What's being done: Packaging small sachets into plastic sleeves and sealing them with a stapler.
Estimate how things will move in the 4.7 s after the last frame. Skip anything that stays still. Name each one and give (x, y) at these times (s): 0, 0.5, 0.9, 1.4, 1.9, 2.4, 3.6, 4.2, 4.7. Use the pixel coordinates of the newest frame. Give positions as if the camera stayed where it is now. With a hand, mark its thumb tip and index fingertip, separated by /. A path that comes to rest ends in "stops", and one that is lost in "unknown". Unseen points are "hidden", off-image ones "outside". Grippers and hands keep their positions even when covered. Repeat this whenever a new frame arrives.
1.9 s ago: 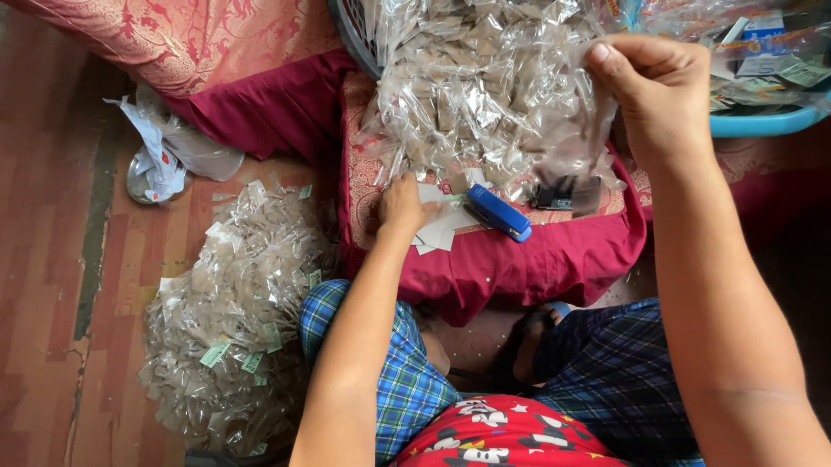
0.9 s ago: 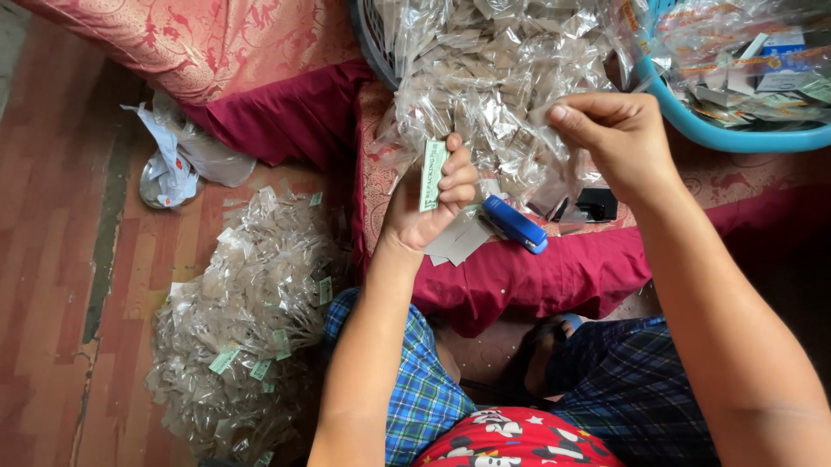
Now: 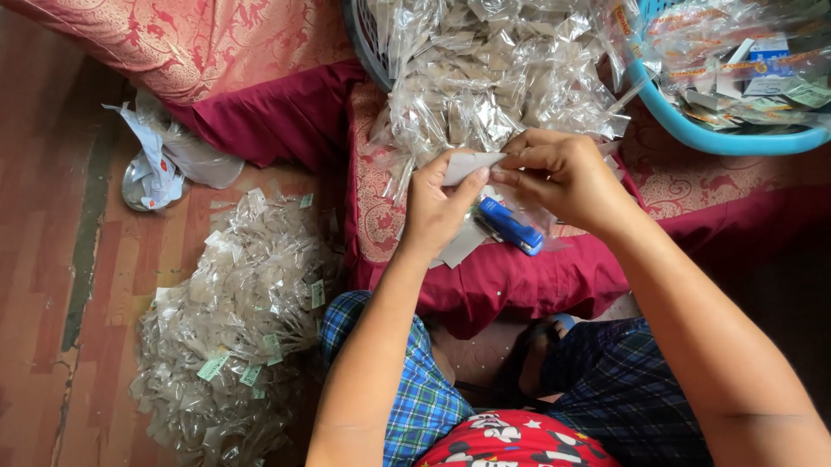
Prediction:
blue stapler: (509, 226) (509, 226) (509, 226) (509, 226) (524, 204) (610, 98) (497, 248) (504, 237) (504, 237)
bunch of clear sachets: (519, 208) (499, 205) (496, 203) (484, 182) (454, 175) (540, 204) (395, 178) hidden hidden
white and green label card: (470, 166) (469, 141) (476, 148) (466, 141) (433, 134) (534, 166) (345, 113) hidden hidden
left hand: (485, 170)/(482, 159) (454, 152)/(468, 151) (491, 162)/(483, 148) (479, 159)/(481, 166) (448, 149)/(446, 174) (528, 185)/(506, 207) (335, 129)/(340, 142) (478, 181)/(484, 169) (469, 146)/(478, 132)
right hand: (494, 179)/(493, 171) (490, 156)/(542, 87) (491, 152)/(529, 97) (501, 141)/(501, 125) (517, 202)/(529, 189) (594, 79)/(573, 67) (495, 273)/(496, 241) (537, 167)/(533, 155) (474, 205)/(459, 200)

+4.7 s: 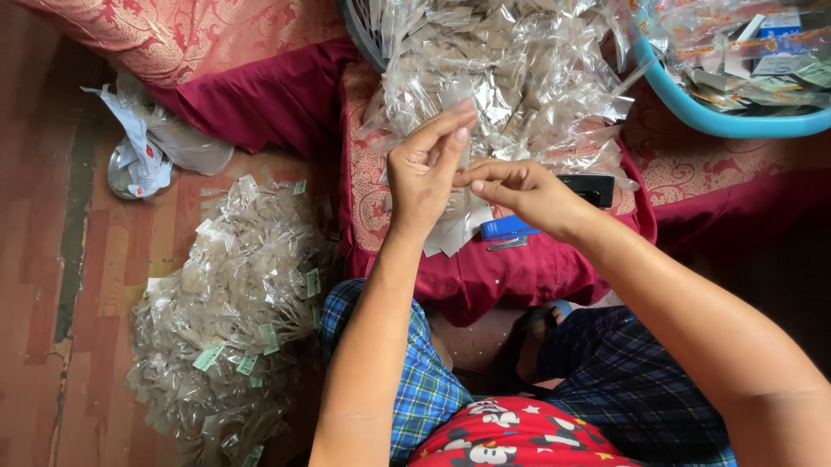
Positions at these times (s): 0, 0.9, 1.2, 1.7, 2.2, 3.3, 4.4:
bunch of clear sachets: (457, 162) (445, 167) (449, 164) (451, 157) (489, 184) (515, 184) (497, 174)
left hand: (467, 129)/(476, 114) (432, 127)/(436, 111) (462, 125)/(453, 112) (452, 123)/(409, 86) (515, 153)/(479, 97) (520, 187)/(525, 184) (494, 136)/(497, 138)
right hand: (472, 191)/(457, 186) (544, 108)/(538, 85) (463, 207)/(457, 189) (455, 226)/(455, 201) (509, 144)/(507, 139) (540, 152)/(541, 147) (489, 138)/(505, 90)

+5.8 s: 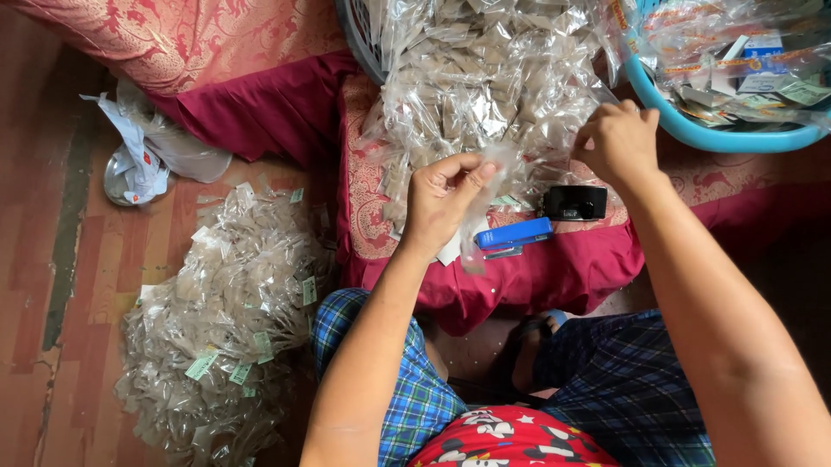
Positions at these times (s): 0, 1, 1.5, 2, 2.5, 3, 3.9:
bunch of clear sachets: (480, 208) (474, 182) (494, 192) (476, 188) (470, 192) (487, 195) (486, 180)
left hand: (497, 163)/(500, 164) (468, 152)/(474, 157) (497, 156)/(503, 160) (476, 161)/(479, 159) (471, 163)/(474, 170) (497, 168)/(499, 168) (481, 147)/(489, 152)
right hand: (573, 152)/(582, 147) (487, 159)/(498, 107) (494, 138)/(495, 138) (545, 120)/(548, 81) (603, 170)/(607, 164) (511, 186)/(510, 175) (526, 127)/(529, 116)

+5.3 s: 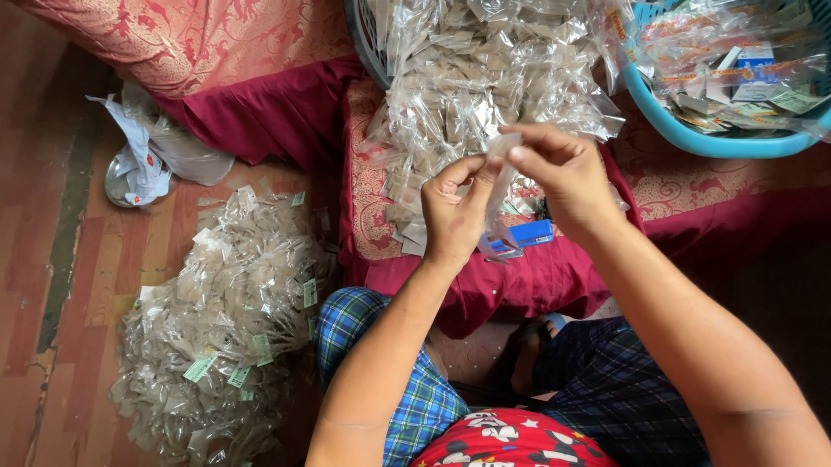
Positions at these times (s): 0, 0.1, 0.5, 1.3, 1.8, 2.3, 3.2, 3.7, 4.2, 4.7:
blue stapler: (521, 236) (521, 236) (521, 236) (521, 236) (521, 236) (521, 236) (571, 152) (604, 110) (589, 123) (578, 141)
bunch of clear sachets: (496, 197) (495, 200) (506, 161) (501, 184) (504, 199) (503, 200) (481, 188) (531, 207) (528, 203) (531, 215)
white and green label card: hidden hidden hidden (452, 126) (482, 139) (498, 143) (470, 140) (525, 171) (541, 170) (539, 173)
left hand: (503, 160)/(510, 163) (501, 161)/(508, 164) (526, 181)/(506, 178) (443, 143)/(439, 141) (488, 159)/(475, 140) (502, 162)/(488, 188) (474, 161)/(463, 185) (519, 188)/(509, 209) (536, 188)/(520, 203) (525, 188)/(517, 209)
right hand: (502, 150)/(503, 129) (499, 146)/(499, 138) (509, 129)/(505, 131) (506, 136)/(505, 121) (487, 156)/(550, 74) (499, 155)/(503, 159) (576, 184)/(562, 189) (596, 82)/(591, 118) (587, 97)/(571, 129) (622, 108)/(585, 132)

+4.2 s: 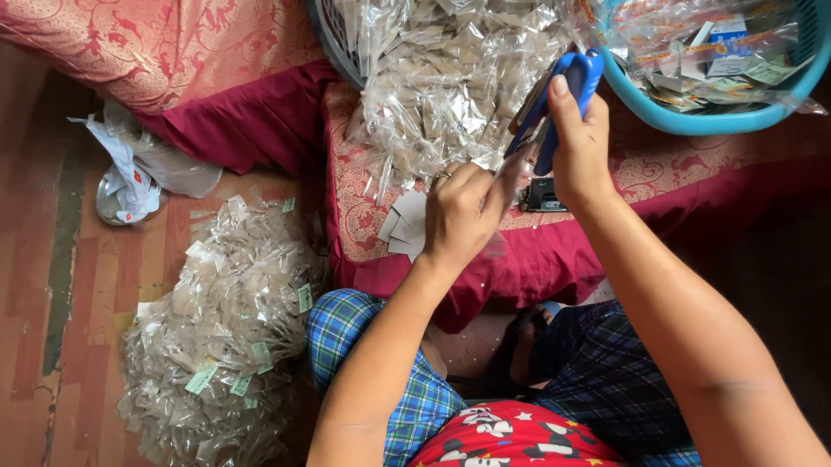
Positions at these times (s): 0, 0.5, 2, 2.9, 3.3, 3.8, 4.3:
blue stapler: (556, 108) (548, 126) (494, 237) stops
bunch of clear sachets: (506, 192) (510, 204) (382, 193) hidden hidden hidden hidden
white and green label card: (517, 158) (515, 161) (343, 127) hidden hidden hidden hidden
bunch of clear sachets: hidden hidden hidden (408, 171) (433, 200) (460, 204) (459, 200)
left hand: (512, 176)/(499, 193) (502, 177)/(496, 199) (341, 143)/(339, 151) (411, 146)/(405, 125) (439, 141)/(439, 141) (475, 169)/(482, 176) (457, 158)/(463, 148)
right hand: (554, 81)/(543, 115) (590, 90)/(558, 117) (486, 148)/(483, 148) (481, 152)/(478, 137) (440, 188)/(421, 176) (507, 94)/(513, 98) (496, 110)/(496, 107)

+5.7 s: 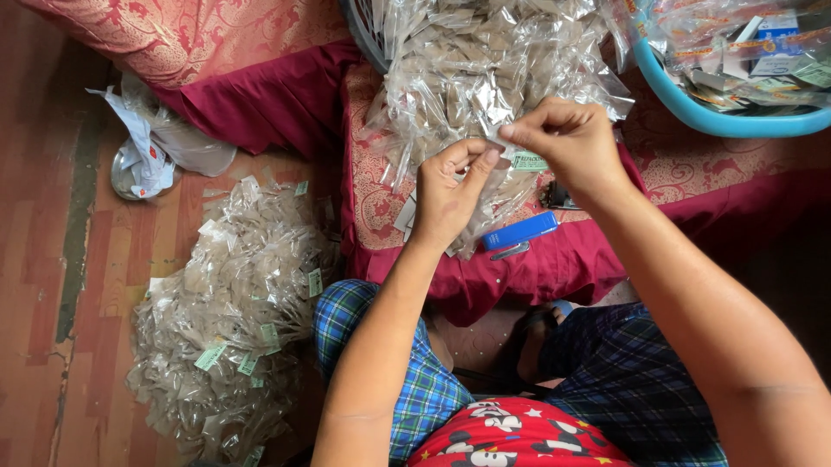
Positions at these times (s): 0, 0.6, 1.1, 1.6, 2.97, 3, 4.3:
bunch of clear sachets: (487, 195) (468, 198) (497, 198) (507, 199) (481, 195) stops
left hand: (498, 153)/(505, 149) (474, 148)/(482, 152) (509, 169)/(513, 165) (515, 172)/(519, 169) (472, 138)/(481, 141) (476, 138)/(485, 141) (486, 153)/(495, 147)
right hand: (490, 134)/(500, 132) (585, 144)/(583, 140) (498, 121)/(522, 125) (544, 92)/outside (477, 145)/(493, 101) (478, 143)/(493, 103) (620, 173)/(611, 156)

